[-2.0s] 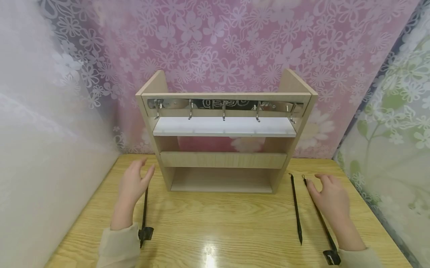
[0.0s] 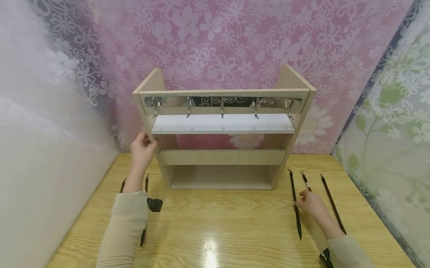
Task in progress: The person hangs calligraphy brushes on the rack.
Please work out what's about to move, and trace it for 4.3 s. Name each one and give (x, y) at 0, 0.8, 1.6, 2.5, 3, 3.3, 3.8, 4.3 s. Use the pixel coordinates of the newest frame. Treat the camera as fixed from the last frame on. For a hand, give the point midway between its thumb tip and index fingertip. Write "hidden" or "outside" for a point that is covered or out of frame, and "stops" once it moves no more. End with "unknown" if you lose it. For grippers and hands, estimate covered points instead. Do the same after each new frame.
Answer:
black calligraphy brush: (296, 204) (296, 204) (296, 204) (304, 198) (310, 187) (316, 179) (318, 169) (298, 166)
right hand: (302, 198) (299, 199) (300, 198) (309, 194) (314, 185) (319, 180) (316, 173) (299, 173)

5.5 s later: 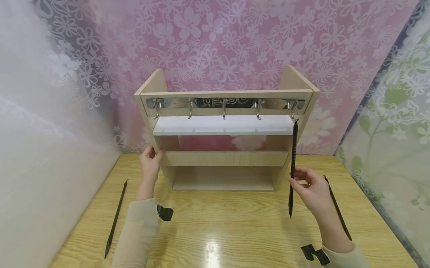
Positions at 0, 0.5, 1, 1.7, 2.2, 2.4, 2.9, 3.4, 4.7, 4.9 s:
black calligraphy brush: (293, 169) (294, 169) (297, 169) (290, 167) (282, 159) (279, 157) (277, 154) (278, 153) stops
right hand: (294, 174) (295, 173) (299, 173) (292, 172) (282, 165) (279, 162) (277, 159) (278, 159) (290, 167) (294, 169)

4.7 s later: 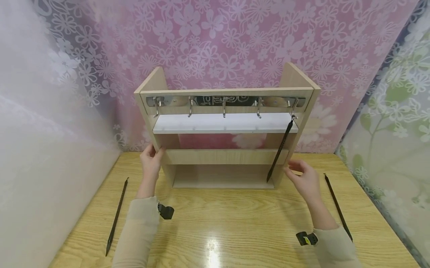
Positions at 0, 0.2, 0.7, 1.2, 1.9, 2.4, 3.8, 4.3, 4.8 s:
brown calligraphy brush with white label: (321, 207) (321, 207) (321, 207) (321, 207) (321, 207) (321, 208) (320, 200) (317, 193) (314, 189)
right hand: (290, 165) (295, 167) (308, 174) (317, 182) (322, 196) (321, 200) (322, 192) (319, 188) (315, 187)

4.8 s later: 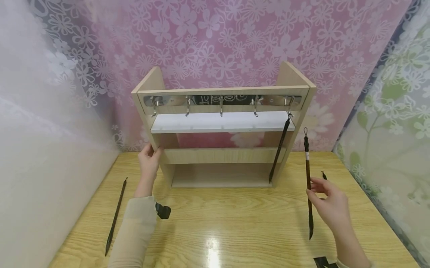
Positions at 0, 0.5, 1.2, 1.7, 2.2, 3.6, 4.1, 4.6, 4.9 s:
brown calligraphy brush with white label: (309, 186) (293, 179) (275, 169) (272, 168) (268, 166) (252, 153) stops
right hand: (312, 184) (296, 180) (279, 170) (276, 168) (272, 166) (255, 158) stops

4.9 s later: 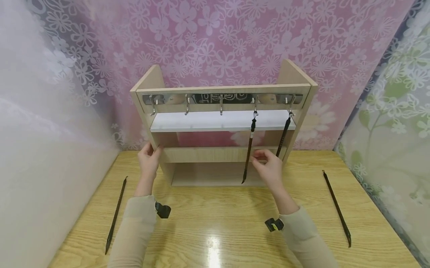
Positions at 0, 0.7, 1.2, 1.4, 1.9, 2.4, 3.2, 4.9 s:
right hand: (257, 157) (277, 163) (293, 167) (300, 169) (317, 175) (327, 182) (339, 194) unknown

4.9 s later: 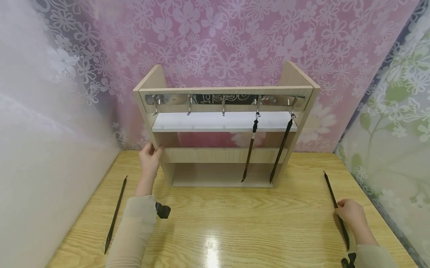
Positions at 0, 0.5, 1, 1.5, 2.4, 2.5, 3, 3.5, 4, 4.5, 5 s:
black calligraphy brush: hidden (333, 200) (326, 192) (318, 187) (304, 179) (301, 178) (280, 174) (262, 169) (247, 163) (238, 162) (233, 163)

